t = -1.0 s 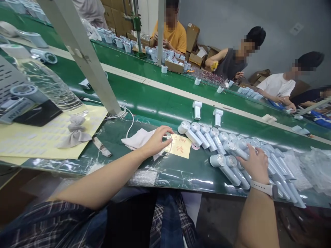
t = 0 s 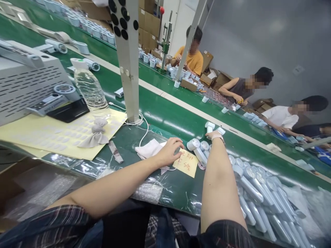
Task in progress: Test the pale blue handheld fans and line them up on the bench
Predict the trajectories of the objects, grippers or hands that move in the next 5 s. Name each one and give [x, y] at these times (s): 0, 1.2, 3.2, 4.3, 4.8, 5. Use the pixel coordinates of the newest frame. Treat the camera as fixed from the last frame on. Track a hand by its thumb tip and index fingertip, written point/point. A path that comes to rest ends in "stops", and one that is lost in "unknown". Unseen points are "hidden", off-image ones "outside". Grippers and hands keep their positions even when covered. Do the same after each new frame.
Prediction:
pale blue handheld fan: [209, 128] [160, 137] [161, 142] [168, 149] [180, 141] [173, 135]
pale blue handheld fan: [219, 132] [173, 132] [175, 136] [182, 148] [184, 152] [193, 144]
white charging cable: [146, 131] [149, 170] [144, 141] stops
left hand: [180, 152]/[183, 150] [155, 125]/[170, 134] [154, 131]/[168, 141] [158, 140]/[173, 155] [177, 158]/[181, 147] [171, 128]/[175, 137]
right hand: [206, 129]/[210, 129] [165, 158]/[165, 159] [163, 153]/[161, 147] [193, 142]/[187, 144] [180, 155]/[180, 147] [181, 156]/[185, 148]

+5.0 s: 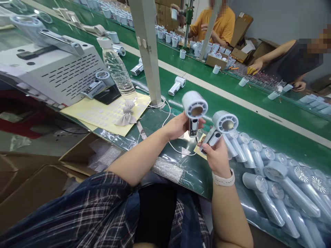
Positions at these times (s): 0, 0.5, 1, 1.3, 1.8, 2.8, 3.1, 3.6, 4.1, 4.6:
pale blue handheld fan: [194, 112] [198, 117] [196, 116] [196, 115] [197, 118] [194, 125] [188, 123] [197, 135] stops
pale blue handheld fan: [220, 128] [219, 131] [219, 131] [217, 133] [215, 133] [207, 127] [202, 126] [204, 143] stops
white wiping cloth: [178, 122] [178, 122] [178, 122] [178, 122] [178, 122] [178, 122] [188, 126] [209, 134] [210, 134] [215, 144]
left hand: [193, 110]/[197, 121] [203, 132]/[199, 121] [199, 132]/[200, 119] [200, 126]/[196, 119] [202, 126]/[198, 121] [184, 113]/[197, 131] [177, 112]/[198, 130] [195, 119]/[205, 138] [196, 120]/[208, 138] [195, 120]/[201, 140]
right hand: [203, 143]/[209, 134] [211, 141]/[207, 137] [210, 141]/[208, 137] [214, 138]/[210, 136] [216, 136]/[207, 135] [216, 127]/[211, 126] unknown

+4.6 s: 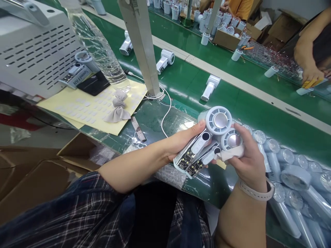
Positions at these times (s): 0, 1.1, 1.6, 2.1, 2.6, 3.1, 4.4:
pale blue handheld fan: [204, 136] [212, 152] [209, 151] [213, 152] [204, 141] [197, 118] [197, 120]
pale blue handheld fan: [217, 150] [211, 164] [214, 163] [215, 166] [226, 147] [224, 127] [228, 137]
white wiping cloth: [231, 153] [227, 157] [232, 144] [245, 152] [204, 132] [167, 115] [167, 115]
left hand: [205, 119]/[211, 145] [225, 156]/[215, 162] [223, 146]/[213, 164] [224, 157]/[217, 160] [196, 117]/[205, 150] [197, 114]/[211, 118] [201, 117]/[202, 118]
right hand: [221, 149]/[231, 125] [218, 155]/[222, 136] [228, 142]/[222, 130] [248, 137]/[229, 135] [248, 127]/[227, 130] [223, 140]/[214, 128] [233, 135]/[217, 130]

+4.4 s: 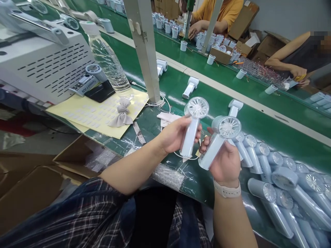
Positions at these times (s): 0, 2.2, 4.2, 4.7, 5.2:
pale blue handheld fan: [193, 124] [197, 131] [138, 103] [140, 147] [137, 153]
clear plastic water bottle: [109, 62] [109, 62] [178, 170] [180, 160] [176, 159]
left hand: [196, 122]/[197, 123] [205, 125]/[191, 111] [133, 95]/[144, 99] [136, 144]/[151, 147] [129, 158]/[149, 151]

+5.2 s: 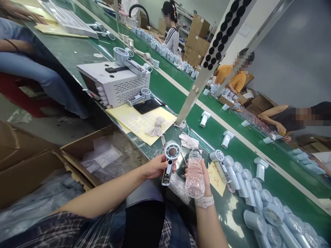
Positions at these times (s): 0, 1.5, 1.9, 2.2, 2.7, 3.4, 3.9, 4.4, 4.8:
pale blue handheld fan: [170, 161] hidden [184, 172] [171, 169] [147, 157] [179, 194] [195, 182] [200, 191] [199, 192]
pale blue handheld fan: [261, 168] hidden [246, 148] [235, 140] [183, 151] [180, 152] stops
pale blue handheld fan: [227, 138] [227, 138] [246, 146] [229, 139] [168, 156] [164, 153] stops
clear plastic water bottle: [195, 174] [182, 118] stops
white wiping cloth: [189, 141] [189, 141] [189, 141] [189, 141] [189, 141] [208, 154] [220, 174] [212, 177] [204, 174]

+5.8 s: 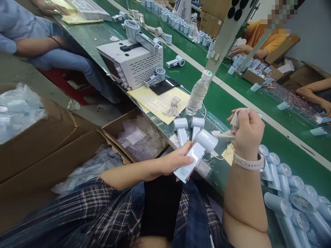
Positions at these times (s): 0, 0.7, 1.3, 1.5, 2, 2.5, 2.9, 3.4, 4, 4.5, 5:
pale blue handheld fan: [195, 154] [197, 149] [235, 175] [250, 191] [280, 218] stops
pale blue handheld fan: [182, 130] [182, 130] [182, 130] [182, 130] [182, 134] [152, 142] [206, 134] [198, 133] [203, 132] [201, 133] [196, 133]
pale blue handheld fan: [245, 109] [245, 109] [245, 109] [245, 109] [245, 109] [273, 121] [226, 136] [217, 135] [222, 136] [219, 132] [215, 134]
white wiping cloth: [230, 128] [223, 123] [218, 128] stops
white charging cable: [209, 143] [209, 143] [209, 143] [209, 143] [209, 143] [209, 143] [210, 151] [212, 158] [197, 165] [200, 164] [205, 163]
left hand: [199, 160]/[199, 150] [197, 160]/[197, 145] [216, 186]/[216, 175] [211, 152]/[209, 150] [184, 129]/[177, 115] [156, 131]/[162, 139] [202, 125]/[214, 133] [190, 129]/[207, 133] [192, 121]/[207, 136] [189, 130]/[205, 137] [186, 123]/[202, 136]
right hand: [244, 109]/[233, 115] [233, 110]/[235, 103] [218, 178]/[233, 154] [232, 187]/[240, 173] [275, 148]/[282, 145] [259, 119]/[259, 120] [221, 147]/[212, 138] [219, 150]/[218, 151] [198, 163]/[194, 166] [203, 159]/[197, 166] [206, 159]/[200, 167]

